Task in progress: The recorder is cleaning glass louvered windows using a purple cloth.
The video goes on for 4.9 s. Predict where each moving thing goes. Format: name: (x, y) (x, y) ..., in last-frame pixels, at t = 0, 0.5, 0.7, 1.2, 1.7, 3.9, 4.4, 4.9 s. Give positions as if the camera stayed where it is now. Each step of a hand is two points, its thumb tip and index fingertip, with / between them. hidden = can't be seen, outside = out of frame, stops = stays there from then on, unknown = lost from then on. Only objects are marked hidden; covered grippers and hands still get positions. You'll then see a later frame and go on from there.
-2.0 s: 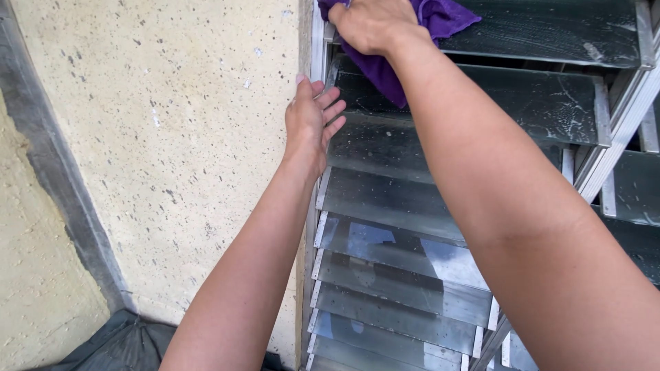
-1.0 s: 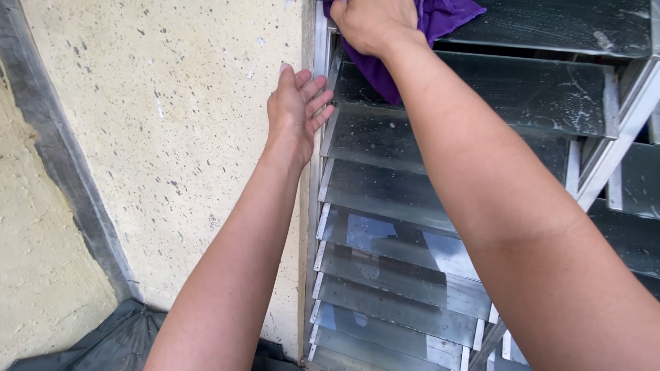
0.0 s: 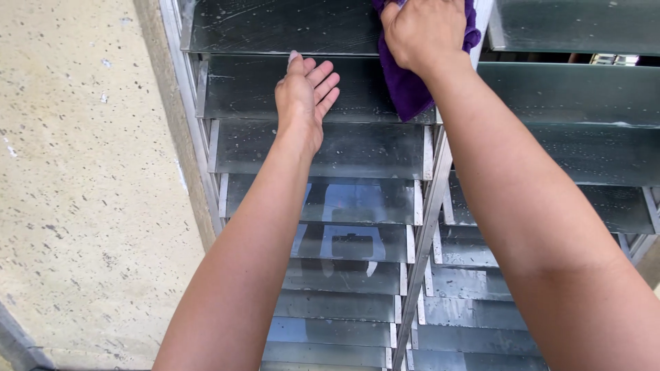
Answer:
purple cloth: (415, 64) (419, 73) (425, 59) (539, 90) (536, 59) hidden hidden outside
left hand: (294, 52)/(312, 60) (364, 67)/(356, 56) (382, 59)/(363, 50) (383, 48)/(381, 44) (472, 59)/(469, 63) (471, 32)/(470, 32) (474, 35)/(472, 38) (477, 41)/(475, 42)
right hand: (390, 4)/(407, 9) (398, 20)/outside (410, 45)/(426, 13) (559, 50)/(589, 9) (527, 38)/(536, 12) unknown

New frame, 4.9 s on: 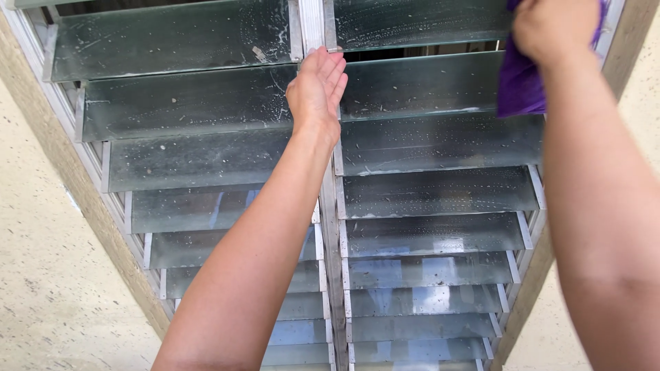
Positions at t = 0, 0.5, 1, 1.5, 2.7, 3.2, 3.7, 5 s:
purple cloth: (526, 67) (376, 65) (369, 73) (529, 49) (412, 49) (551, 70) (544, 81) (561, 70)
left hand: (313, 50)/(326, 47) (297, 57)/(325, 49) (290, 60)/(321, 48) (289, 63)/(316, 48) (317, 52)/(328, 48) (319, 42)/(329, 38) (313, 36)/(330, 33) (337, 33)/(337, 36)
right hand: (527, 6)/(527, 5) (346, 15)/outside (352, 31)/(351, 11) outside (374, 47)/(362, 19) (557, 22)/(576, 8) (563, 14)/(557, 15) (579, 6)/(578, 10)

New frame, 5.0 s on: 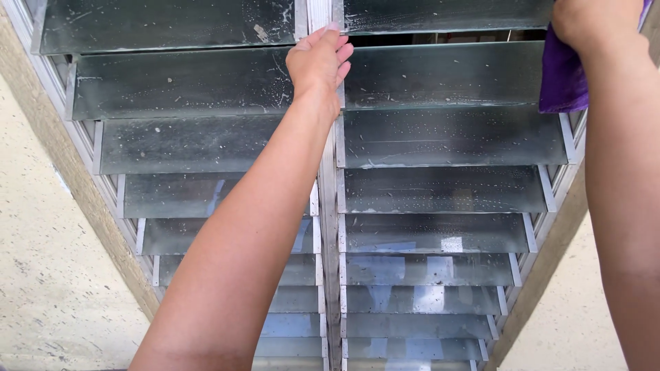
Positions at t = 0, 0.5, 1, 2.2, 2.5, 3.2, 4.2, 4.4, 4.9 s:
purple cloth: (565, 70) (489, 64) (410, 57) (258, 87) (138, 97) (96, 123) (183, 222) (185, 220) (261, 206)
left hand: (333, 25)/(334, 28) (332, 24)/(338, 22) (322, 14)/(350, 24) (150, 133)/(175, 132) (83, 158)/(110, 155) (65, 171)/(91, 166) (142, 198)/(162, 203) (148, 173)/(166, 174) (231, 138)/(241, 141)

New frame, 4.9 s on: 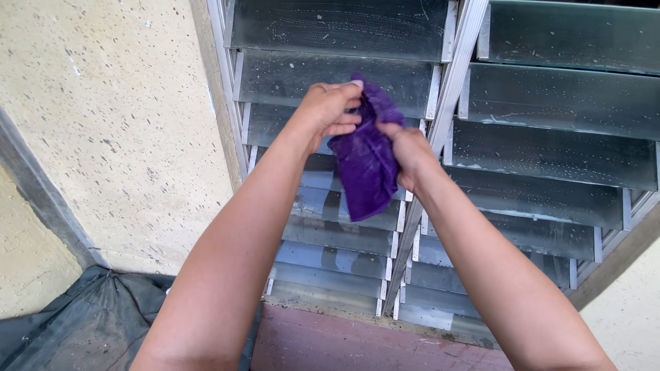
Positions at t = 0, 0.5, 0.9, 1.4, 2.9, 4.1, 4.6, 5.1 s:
purple cloth: (366, 153) (403, 123) (409, 94) (414, 97) (366, 63) (432, 57) (416, 58) (412, 64)
glass louver slat: (340, 26) (340, 26) (349, 21) (348, 29) (343, 19) (366, 17) (347, 16) (343, 18)
left hand: (359, 84)/(359, 91) (317, 72)/(325, 20) (335, 44)/(341, 14) (327, 44)/(335, 38) (282, 96)/(292, 33) (347, 17)/(356, 49) (335, 22)/(353, 37) (332, 23)/(351, 38)
right hand: (375, 124)/(371, 127) (459, 75)/(421, 79) (460, 46)/(434, 48) (464, 50)/(448, 50) (399, 36)/(399, 27) (478, 14)/(471, 14) (456, 24)/(453, 21) (445, 34)/(444, 30)

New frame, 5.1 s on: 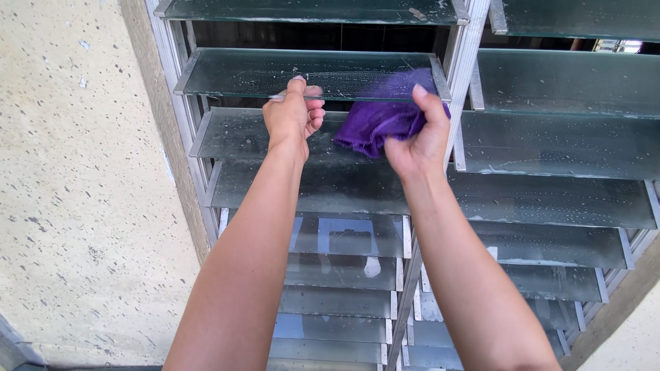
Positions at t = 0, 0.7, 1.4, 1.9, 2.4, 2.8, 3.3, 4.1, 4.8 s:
purple cloth: (387, 115) (387, 114) (281, 105) (362, 95) (247, 97) (226, 107) (248, 139) (216, 87) (219, 90)
glass louver slat: (311, 75) (313, 78) (327, 78) stops
left hand: (299, 77)/(320, 91) (298, 79)/(318, 93) (209, 116)/(247, 129) (204, 124)/(237, 132) (178, 140)/(214, 147) (159, 149)/(197, 156) (167, 114)/(188, 121) (173, 87)/(194, 95) (168, 89)/(187, 97)
right hand: (419, 87)/(416, 82) (408, 91)/(410, 86) (285, 78)/(289, 75) (400, 57)/(389, 54) (267, 65)/(265, 64) (234, 79)/(227, 73) (244, 99)/(242, 96) (169, 72)/(189, 45) (180, 81)/(192, 46)

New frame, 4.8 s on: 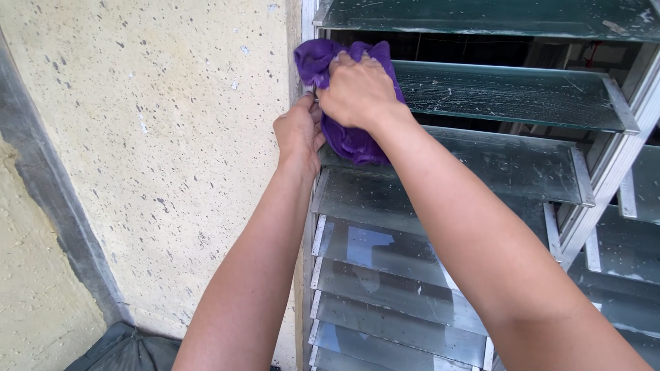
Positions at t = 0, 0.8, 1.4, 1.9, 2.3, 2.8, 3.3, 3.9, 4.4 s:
purple cloth: (351, 98) (345, 101) (372, 108) (533, 127) (540, 141) (551, 133) (570, 184) (428, 164) (364, 160)
left hand: (308, 92)/(321, 101) (310, 98)/(319, 104) (309, 100)/(323, 106) (304, 99)/(316, 105) (360, 119)/(380, 125) (458, 114)/(476, 123) (440, 130)/(461, 136) (326, 184)/(341, 184) (307, 164)/(322, 168)
right hand: (322, 86)/(335, 55) (322, 81)/(330, 51) (360, 86)/(359, 71) (521, 97)/(539, 76) (530, 116)/(553, 95) (554, 123)/(557, 92) (563, 223)/(557, 166) (398, 168)/(408, 133) (336, 149)/(340, 121)

